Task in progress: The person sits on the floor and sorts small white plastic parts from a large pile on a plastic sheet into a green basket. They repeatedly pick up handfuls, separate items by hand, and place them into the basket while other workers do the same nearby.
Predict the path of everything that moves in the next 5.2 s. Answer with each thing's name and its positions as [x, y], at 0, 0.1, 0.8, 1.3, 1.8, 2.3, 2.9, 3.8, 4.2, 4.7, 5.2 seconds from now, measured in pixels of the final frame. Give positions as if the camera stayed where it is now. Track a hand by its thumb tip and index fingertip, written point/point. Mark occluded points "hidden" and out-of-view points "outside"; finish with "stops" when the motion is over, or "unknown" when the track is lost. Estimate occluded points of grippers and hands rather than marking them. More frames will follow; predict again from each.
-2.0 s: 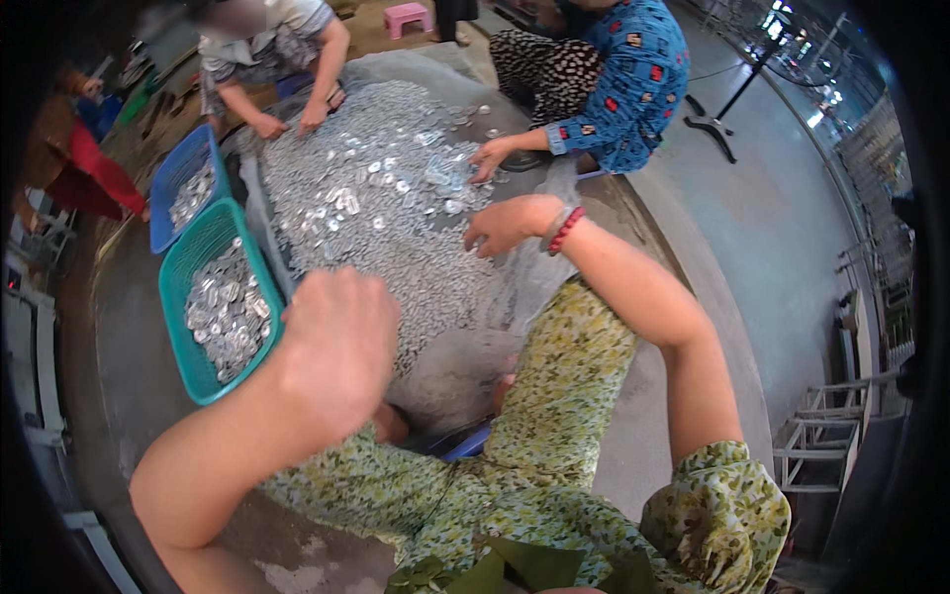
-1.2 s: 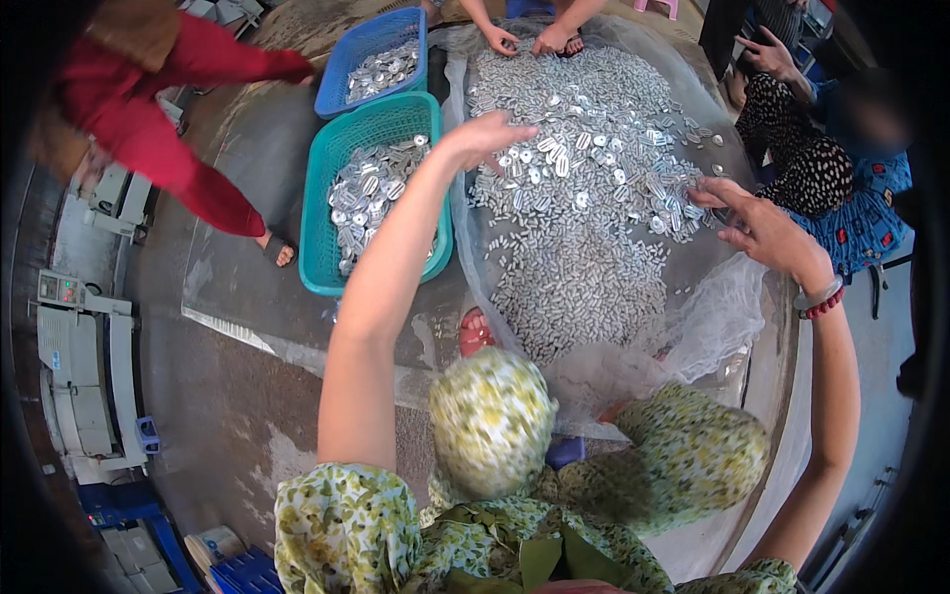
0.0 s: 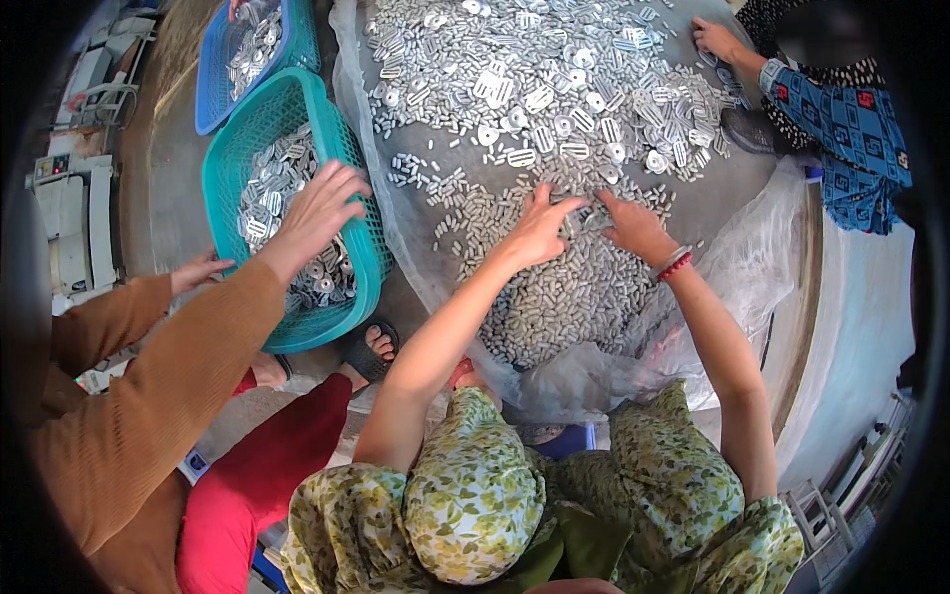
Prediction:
handful of flat silver metal parts: hidden [556, 224] [492, 231] [495, 218] [498, 207] [508, 218] [521, 233] hidden hidden hidden hidden
handful of flat silver metal parts: hidden hidden hidden hidden hidden hidden hidden hidden [520, 156] [506, 150] [506, 134]
round silver metal piece: hidden hidden hidden hidden hidden hidden hidden [593, 188] [611, 184] [647, 178] [623, 188]
left hand: [566, 237]/[585, 202] [550, 240]/[574, 212] [507, 195]/[516, 205] [531, 210]/[505, 194] [481, 176]/[495, 175] [512, 221]/[495, 217] [499, 190]/[541, 195] [470, 231]/[469, 198] [538, 190]/[532, 166] [517, 117]/[513, 132] [538, 165]/[521, 160]
right hand: [607, 226]/[601, 191] [606, 237]/[601, 212] [601, 228]/[600, 222] [619, 220]/[605, 188] [585, 211]/[588, 196] [608, 216]/[590, 208] [596, 197]/[595, 198] [609, 213]/[619, 171] [579, 215]/[591, 203] [645, 187]/[622, 173] [577, 150]/[579, 140]

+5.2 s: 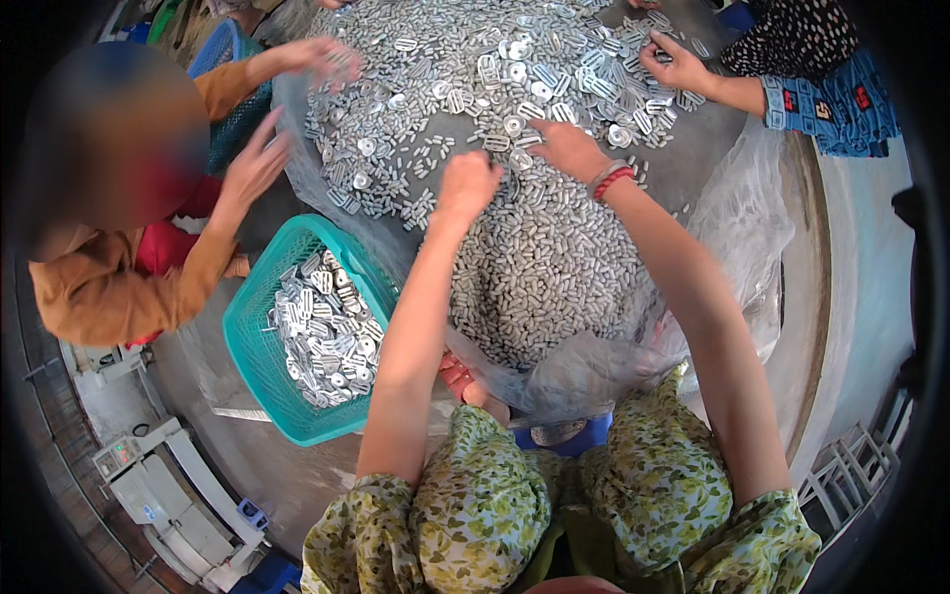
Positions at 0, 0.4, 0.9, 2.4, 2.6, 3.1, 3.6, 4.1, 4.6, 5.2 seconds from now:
handful of flat silver metal parts: [452, 149] [449, 138] [476, 155] hidden hidden hidden hidden hidden hidden hidden
handful of flat silver metal parts: hidden hidden hidden hidden hidden hidden [501, 175] [472, 153] [478, 159] [485, 165]
small bunch of slotted metal plates: hidden hidden hidden hidden hidden hidden hidden hidden [573, 169] [605, 120]
left hand: [499, 169]/[484, 167] [433, 108]/[459, 111] [485, 144]/[484, 140] [297, 347]/[297, 333] [371, 313]/[357, 294] [525, 191]/[513, 163] [502, 174]/[508, 164] [472, 146]/[474, 141] [483, 168]/[476, 160] [501, 173]/[495, 174]
right hand: [534, 144]/[535, 134] [562, 190]/[561, 182] [561, 181]/[556, 170] [557, 169]/[531, 155] [578, 153]/[554, 137] [577, 180]/[563, 157] [548, 202]/[543, 196] [546, 213]/[560, 188] [569, 179]/[574, 170] [591, 133]/[604, 121]

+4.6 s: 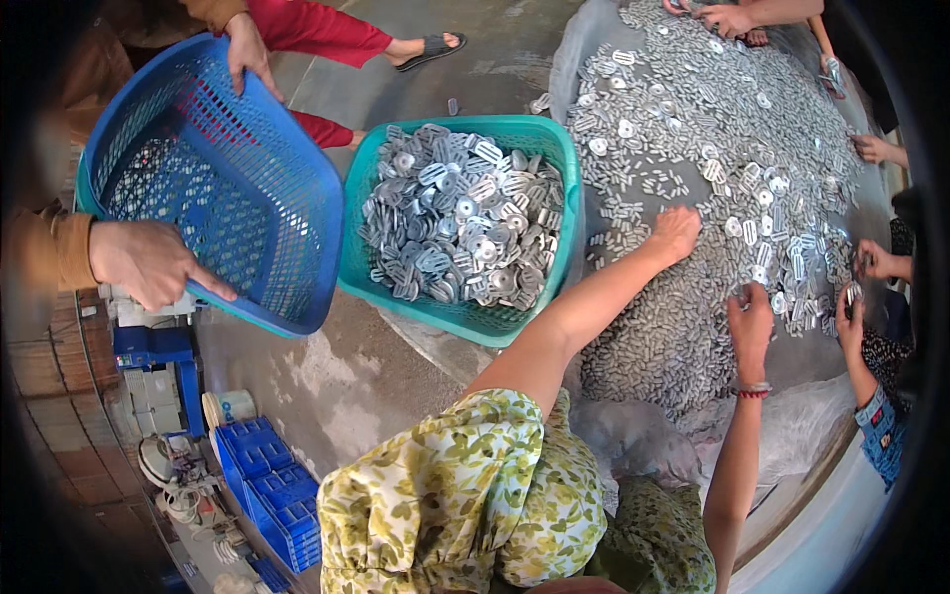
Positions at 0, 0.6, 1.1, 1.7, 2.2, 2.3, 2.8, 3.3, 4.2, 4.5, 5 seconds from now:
handful of flat silver metal parts: [690, 220] [686, 227] [718, 200] [738, 247] [745, 265] [743, 260] [737, 319] [709, 354] [717, 288] [710, 298] hidden
small bunch of slotted metal plates: [744, 296] [779, 284] hidden hidden [782, 358] [788, 357] hidden hidden [784, 306] hidden hidden
left hand: [685, 229]/[684, 218] [692, 245]/[684, 240] [735, 180]/[741, 185] [754, 239]/[755, 235] [748, 268]/[742, 260] [758, 250]/[750, 264] [740, 346]/[741, 337] [702, 353]/[717, 341] [736, 263]/[740, 284] [721, 253]/[741, 278] outside
right hand: [736, 299]/[743, 296] [767, 284]/[777, 284] [732, 313]/[734, 299] [737, 301]/[744, 293] [798, 348]/[784, 346] [806, 344]/[796, 339] [751, 307]/[757, 302] [768, 298]/[778, 307] [774, 298]/[773, 289] [730, 321]/[725, 283] [742, 309]/[744, 276]

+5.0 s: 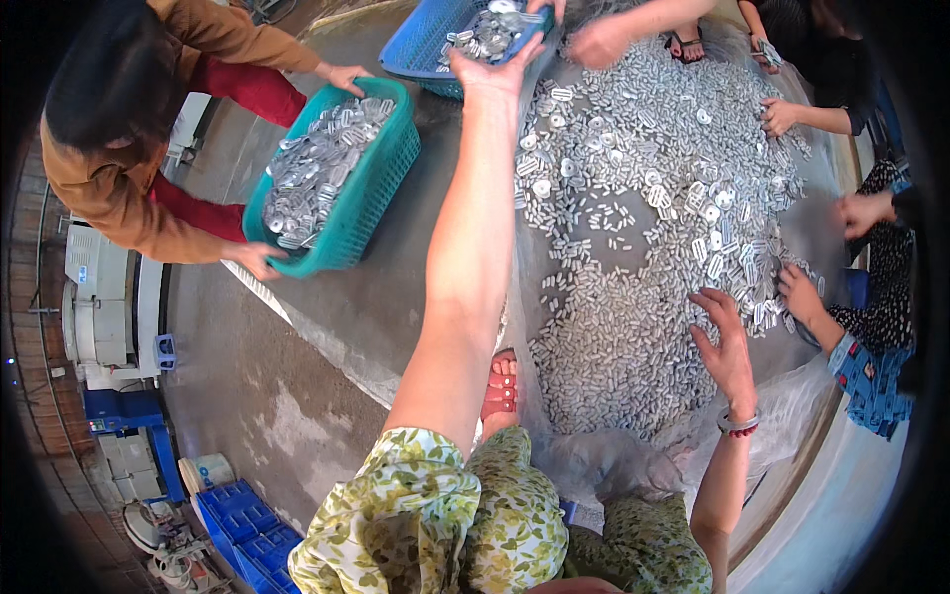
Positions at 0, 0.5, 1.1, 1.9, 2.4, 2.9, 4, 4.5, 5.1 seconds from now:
handful of flat silver metal parts: hidden hidden hidden [641, 295] [636, 301] [646, 296] [617, 282] [643, 271] [638, 308]
small bunch of slotted metal plates: hidden hidden hidden hidden [717, 347] [660, 317] [685, 356] [669, 371] hidden
left hand: [450, 46]/[497, 31] [560, 178]/[525, 153] [662, 274]/[664, 245] [645, 296]/[652, 273] [642, 302]/[649, 293] [651, 315]/[646, 286] [624, 282]/[646, 271] [645, 283]/[635, 280] [633, 273]/[657, 280]
right hand: [698, 329]/[696, 299] [722, 337]/[719, 313] [713, 342]/[711, 318] [680, 344]/[694, 341] [723, 330]/[717, 334] [657, 327]/[670, 322] [687, 338]/[686, 335] [669, 350]/[669, 347] [704, 338]/[712, 308]

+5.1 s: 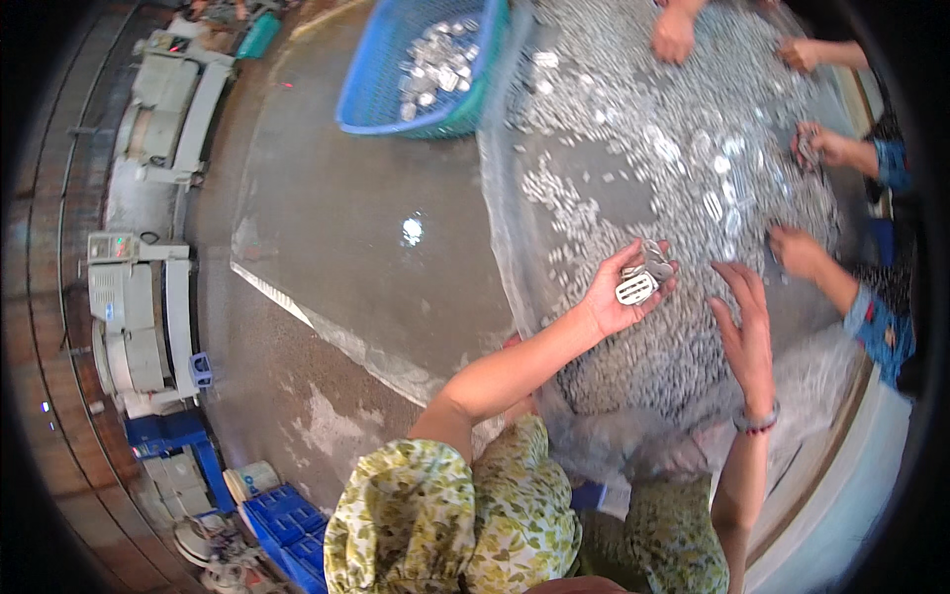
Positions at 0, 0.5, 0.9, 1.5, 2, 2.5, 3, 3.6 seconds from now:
round silver metal disc: hidden hidden hidden hidden [645, 291] hidden hidden [721, 303]
left hand: [630, 240]/[658, 244] [656, 227]/[665, 208] [699, 318]/[720, 313] [650, 381]/[674, 375] [611, 237]/[632, 235] [634, 303]/[662, 291] [613, 247]/[619, 224] [622, 267]/[615, 259]
right hand: [714, 304]/[718, 269] [732, 302]/[750, 269] [748, 291]/[760, 262] [756, 306]/[765, 282] [770, 309]/[775, 285] [695, 322]/[698, 295] [654, 333]/[653, 320] [722, 303]/[719, 284]

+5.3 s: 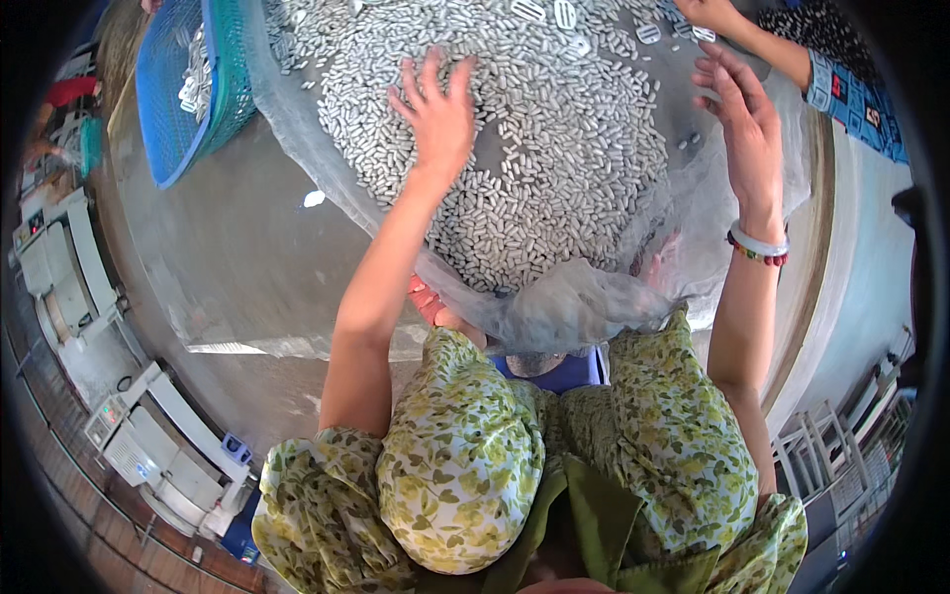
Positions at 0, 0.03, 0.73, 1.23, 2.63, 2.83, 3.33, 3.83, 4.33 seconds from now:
left hand: [482, 109]/[498, 81] [506, 129]/[521, 105] [527, 178]/[542, 167] [558, 193]/[562, 181] [211, 86]/[252, 36] [299, 10]/outside [562, 60]/[563, 29] [488, 143]/[511, 122] [521, 50]/[523, 37]
right hand: [720, 76]/[702, 50] [721, 77]/[705, 51] [697, 71]/[678, 52] [565, 51]/[597, 41] [607, 68]/[592, 54] [583, 106]/[572, 89] [593, 89]/[600, 66] [582, 105]/[604, 91] [589, 97]/[580, 71]

